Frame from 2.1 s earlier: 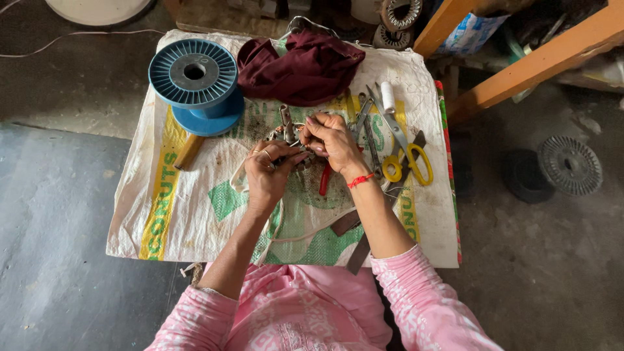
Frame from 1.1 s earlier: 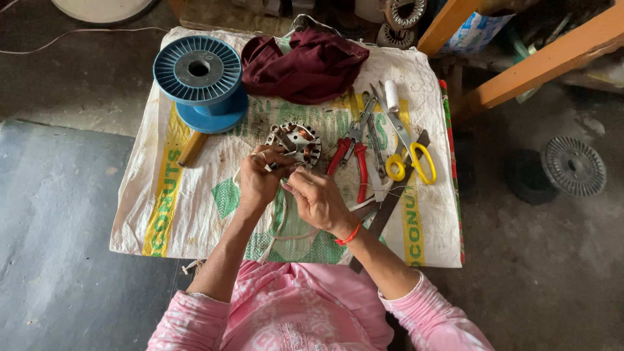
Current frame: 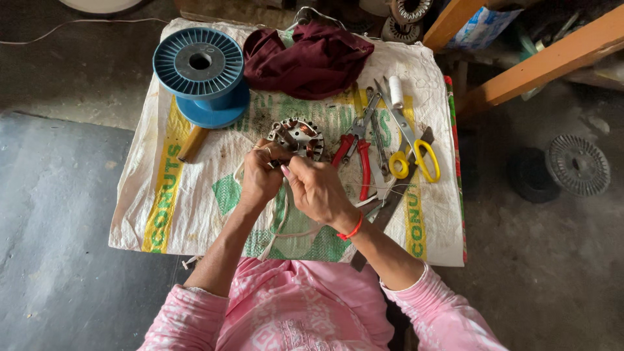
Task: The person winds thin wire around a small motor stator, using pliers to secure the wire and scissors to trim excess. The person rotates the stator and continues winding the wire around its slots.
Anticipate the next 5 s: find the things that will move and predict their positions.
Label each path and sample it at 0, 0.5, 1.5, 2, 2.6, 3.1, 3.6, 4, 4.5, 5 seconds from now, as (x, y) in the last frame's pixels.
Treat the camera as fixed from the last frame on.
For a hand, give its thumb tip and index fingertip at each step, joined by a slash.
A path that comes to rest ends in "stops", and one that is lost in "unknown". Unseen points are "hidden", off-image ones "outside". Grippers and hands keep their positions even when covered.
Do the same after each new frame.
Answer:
thin white thread: (371, 186) (308, 127) (297, 177) (303, 172) (301, 170) (353, 194) (347, 194) (342, 190) (315, 169) (317, 165)
left hand: (281, 162)/(293, 155) (299, 169)/(298, 160) stops
right hand: (283, 168)/(298, 180) (309, 135)/(318, 157) (282, 220)/(295, 215) (313, 162)/(310, 150) (308, 166)/(306, 159) (363, 147)/(359, 142) (355, 185)/(360, 179) (353, 182)/(357, 183) (319, 169)/(325, 166) (327, 165)/(324, 161)

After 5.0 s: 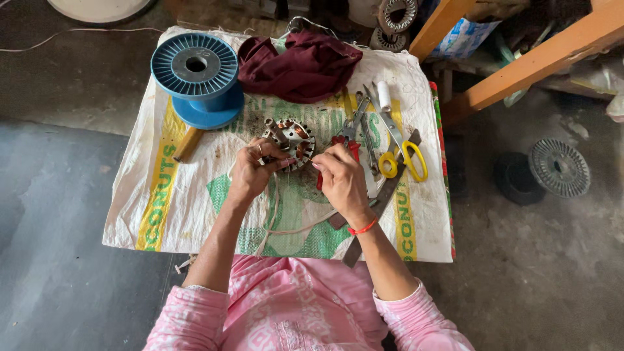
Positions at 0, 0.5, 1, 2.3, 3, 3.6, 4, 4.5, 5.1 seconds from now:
thin white thread: (310, 163) (308, 161) (307, 155) (300, 161) (298, 161) (286, 178) stops
right hand: (320, 163)/(317, 159) (316, 160)/(313, 158) (317, 160)/(312, 157) (317, 163)/(307, 158) (305, 155)/(306, 145) (292, 154)/(301, 143) (292, 151)/(297, 141) (293, 148)/(297, 143) (296, 151)/(299, 151)

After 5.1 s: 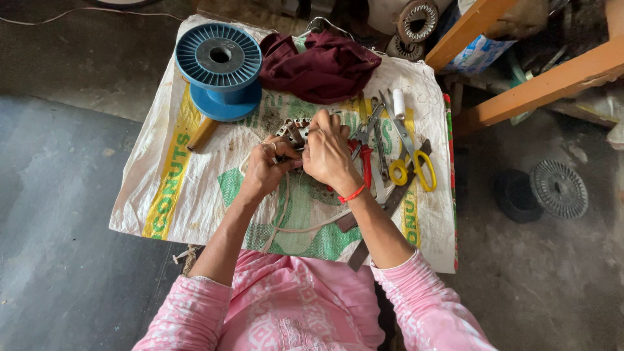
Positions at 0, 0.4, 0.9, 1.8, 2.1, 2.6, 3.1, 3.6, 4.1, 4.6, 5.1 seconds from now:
thin white thread: (300, 175) (302, 171) (323, 137) (335, 168) (318, 156) (310, 162) (311, 160) (308, 162) (309, 168) (309, 169) (313, 166)
right hand: (313, 151)/(316, 151) (313, 136)/(317, 134) (324, 110)/(335, 114) (356, 139)/(358, 145) (323, 152)/(326, 150) (314, 165)/(317, 157) (316, 162)/(320, 163) (310, 168)/(315, 157) (317, 169)/(315, 165) (307, 185)/(311, 160) (313, 180)/(320, 163)

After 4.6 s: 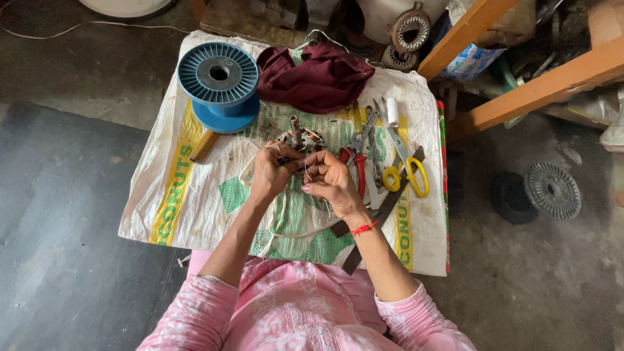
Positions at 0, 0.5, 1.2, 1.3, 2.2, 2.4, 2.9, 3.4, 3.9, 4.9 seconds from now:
thin white thread: (307, 173) (311, 170) (312, 169) (311, 168) (318, 168) (317, 171) (311, 173) (330, 163) (436, 202) (319, 156)
right hand: (305, 188)/(309, 164) (311, 183)/(317, 167) (321, 171)/(321, 163) (319, 174)/(319, 163) (327, 173)/(326, 167) (324, 176)/(321, 172) (313, 185)/(310, 171) (346, 167)/(344, 164) (588, 235)/(559, 217) (326, 164)/(326, 155)

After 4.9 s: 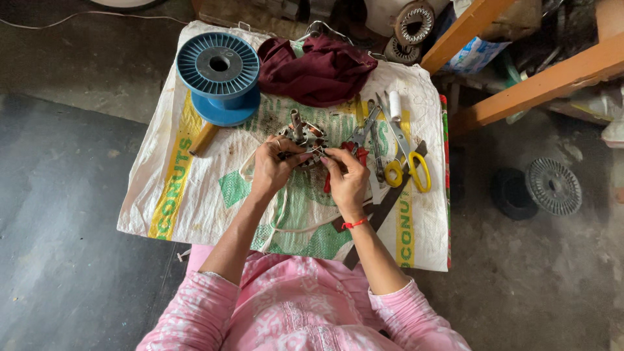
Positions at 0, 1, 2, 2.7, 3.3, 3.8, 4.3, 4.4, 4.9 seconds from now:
thin white thread: (320, 151) (318, 149) (320, 153) (320, 145) (317, 158) (326, 171) (326, 166) (324, 166) (314, 149)
right hand: (327, 160)/(327, 150) (326, 148)/(328, 149) (333, 157)/(336, 157) (332, 140)/(336, 139) (326, 159)/(331, 163) (343, 186)/(348, 188) (332, 159)/(343, 143) (313, 169)/(332, 146) (316, 147)/(311, 149)

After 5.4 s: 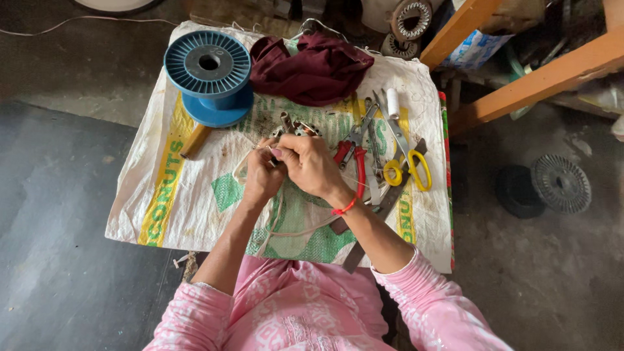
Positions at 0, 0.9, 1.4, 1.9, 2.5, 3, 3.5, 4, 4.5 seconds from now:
thin white thread: (272, 149) (311, 135) (306, 165) (328, 155) (311, 153) (317, 140) (320, 140) (287, 170) (287, 168)
left hand: (285, 154)/(287, 145) (310, 173)/(305, 139) (300, 169)/(300, 140) (307, 170)/(301, 145) (307, 173)/(296, 138) (307, 172)/(301, 144) (308, 167)/(304, 146) (302, 168)/(308, 146) (302, 169)/(307, 148)
right hand: (274, 148)/(278, 153) (322, 133)/(319, 144) (308, 164)/(304, 177) (330, 157)/(322, 168) (326, 139)/(318, 153) (329, 138)/(322, 150) (332, 141)/(326, 154) (290, 174)/(288, 179) (286, 173)/(286, 171)

